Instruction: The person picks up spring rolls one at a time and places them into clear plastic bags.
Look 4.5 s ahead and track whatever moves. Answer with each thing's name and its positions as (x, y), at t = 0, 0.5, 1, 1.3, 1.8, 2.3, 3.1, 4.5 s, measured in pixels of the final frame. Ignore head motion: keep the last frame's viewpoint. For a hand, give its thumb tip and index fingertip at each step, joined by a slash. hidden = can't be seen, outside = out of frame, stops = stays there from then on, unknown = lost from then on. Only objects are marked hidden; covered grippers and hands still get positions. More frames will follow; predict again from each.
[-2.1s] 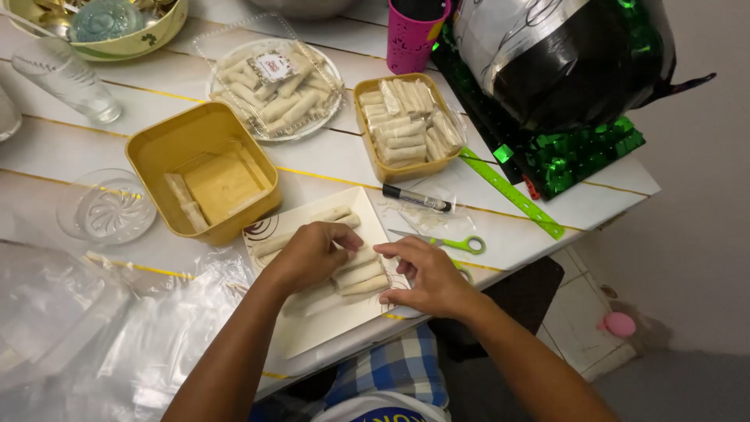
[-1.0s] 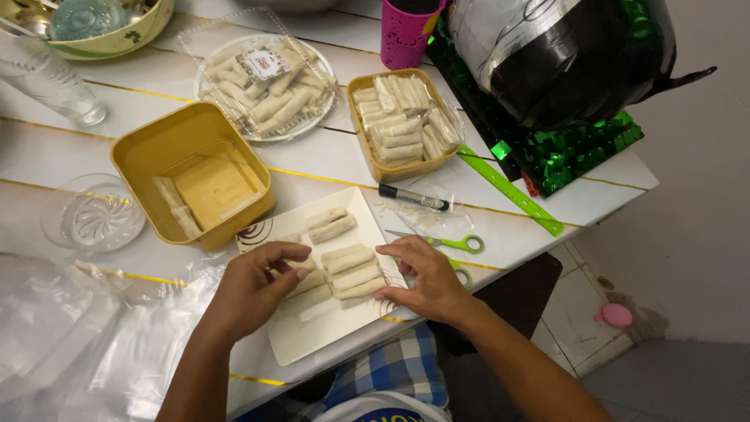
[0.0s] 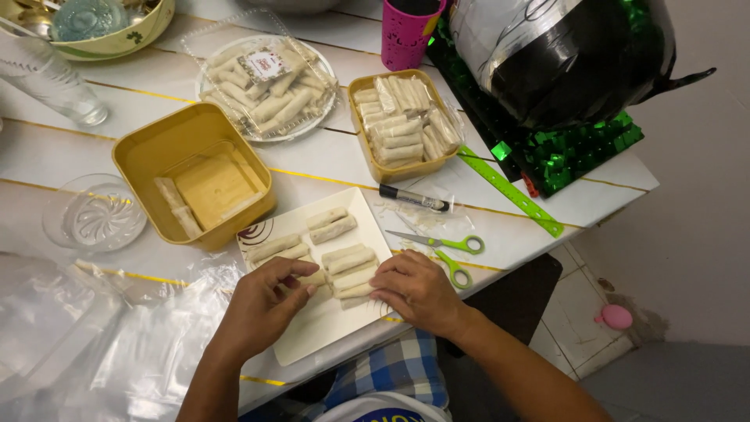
left hand: (312, 288)/(315, 272) (306, 286)/(310, 272) (312, 286)/(317, 271) (327, 296)/(330, 268) (330, 289)/(331, 260) (328, 291)/(334, 270) (317, 297)/(326, 263) (285, 298)/(275, 273)
right hand: (368, 293)/(373, 285) (370, 286)/(374, 276) (377, 265)/(371, 252) (380, 284)/(376, 256) (377, 288)/(373, 259) (392, 270)/(384, 252) (388, 282)/(382, 259) (351, 290)/(353, 258)

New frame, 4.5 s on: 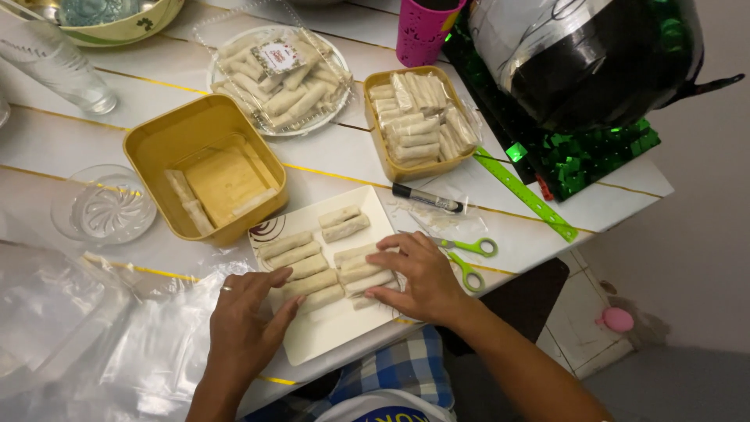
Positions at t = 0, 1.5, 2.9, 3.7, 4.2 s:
left hand: (298, 298)/(289, 273) (289, 274)/(290, 250) (340, 225)/(339, 214) (354, 252)/(356, 243) (344, 218)/(342, 212)
right hand: (365, 293)/(369, 261) (361, 296)/(361, 260) (385, 300)/(394, 245) stops

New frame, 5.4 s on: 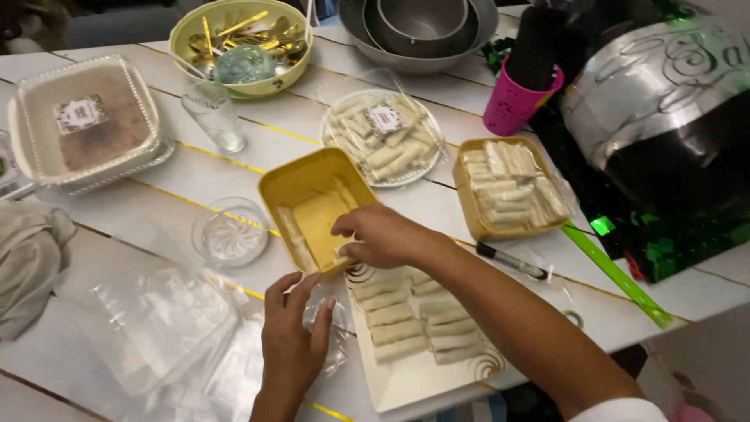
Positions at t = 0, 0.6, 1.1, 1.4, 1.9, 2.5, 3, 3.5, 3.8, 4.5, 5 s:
spring roll: hidden hidden (336, 249) (326, 224) (369, 288) (456, 317) (461, 316) (458, 318) (461, 320) (461, 336) (464, 347)
left hand: (328, 303)/(316, 276) (314, 303)/(307, 286) (312, 304)/(306, 286) (303, 303)/(297, 285) (364, 327)/(351, 299) (437, 325)/(436, 312) (440, 316)/(440, 308) (431, 315)/(441, 302) (433, 316)/(444, 304) (436, 351)/(445, 332) (448, 365)/(454, 345)
right hand: (342, 252)/(334, 233) (342, 260)/(336, 249) (333, 249)/(330, 240) (307, 217)/(308, 215) (366, 277)/(360, 263) (481, 311)/(470, 305) (487, 314)/(476, 310) (490, 314)/(478, 310) (489, 310)/(475, 304) (480, 357)/(476, 327) (479, 364)/(478, 339)

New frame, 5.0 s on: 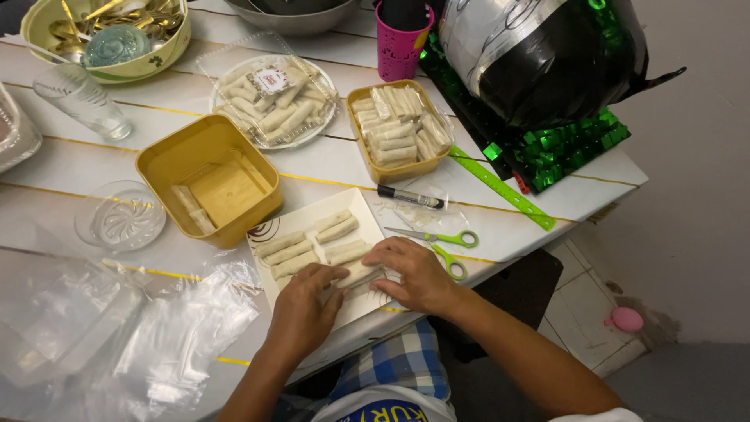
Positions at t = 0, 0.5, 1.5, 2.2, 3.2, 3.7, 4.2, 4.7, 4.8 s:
spring roll: (355, 273) (354, 270) (355, 275) (365, 290) (363, 284) (359, 282) (357, 283) (357, 273) (357, 269)
left hand: (343, 292)/(348, 274) (340, 287)/(343, 265) (344, 287)/(345, 272) (332, 273)/(333, 262) (349, 272)/(344, 256) (343, 309)/(333, 285) (343, 296)/(338, 292) (339, 284)/(335, 278) (343, 290)/(335, 267)

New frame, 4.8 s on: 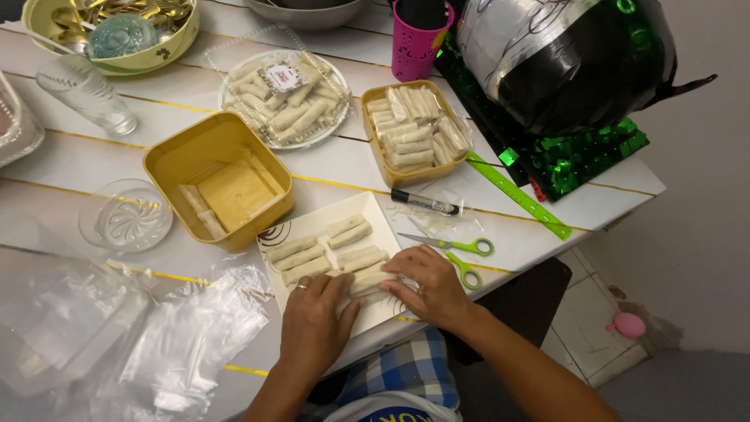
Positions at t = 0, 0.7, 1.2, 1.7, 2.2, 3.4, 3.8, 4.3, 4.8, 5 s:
left hand: (357, 300)/(350, 277) (343, 302)/(338, 267) (323, 270)/(320, 248) (331, 278)/(336, 258) (347, 285)/(344, 262) (331, 261)/(336, 257) (334, 263)/(340, 252) (324, 261)/(341, 251) stops
right hand: (381, 284)/(383, 268) (377, 289)/(379, 260) (379, 289)/(382, 248) (387, 264)/(385, 242) (381, 283)/(382, 264) (377, 230)/(359, 230) (372, 232)/(358, 233) (370, 245)/(361, 242) stops

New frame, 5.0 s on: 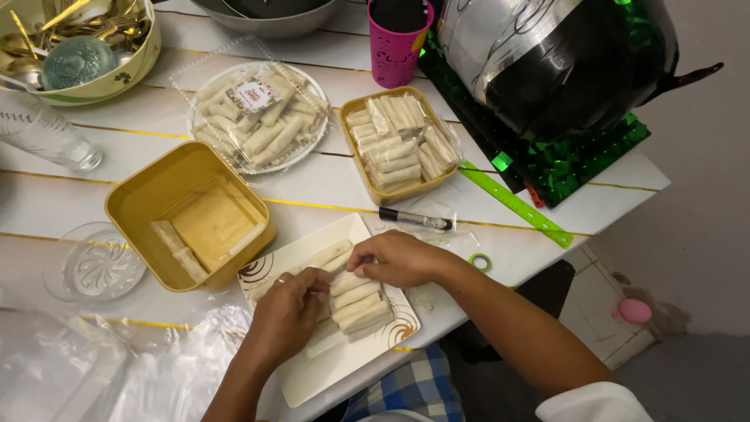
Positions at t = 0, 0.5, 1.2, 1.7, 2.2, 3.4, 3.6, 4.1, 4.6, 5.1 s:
spring roll: (349, 280) (351, 281) (347, 281) (337, 289) (332, 299) (321, 339) (323, 361) (346, 385) (348, 282) (343, 352)
left hand: (316, 296)/(331, 284) (313, 297)/(329, 288) (322, 301)/(315, 271) (332, 300)/(329, 277) (329, 307)/(327, 291) (319, 341)/(320, 322) (324, 357)/(326, 336) outside/(196, 410) outside outside
right hand: (357, 272)/(350, 272) (366, 276)/(357, 273) (355, 275)/(348, 274) (346, 271)/(330, 272) (338, 309)/(328, 288) (331, 360)/(314, 323) (329, 376)/(315, 352) (354, 393)/(346, 371) (355, 287)/(353, 267) (350, 360)/(343, 337)

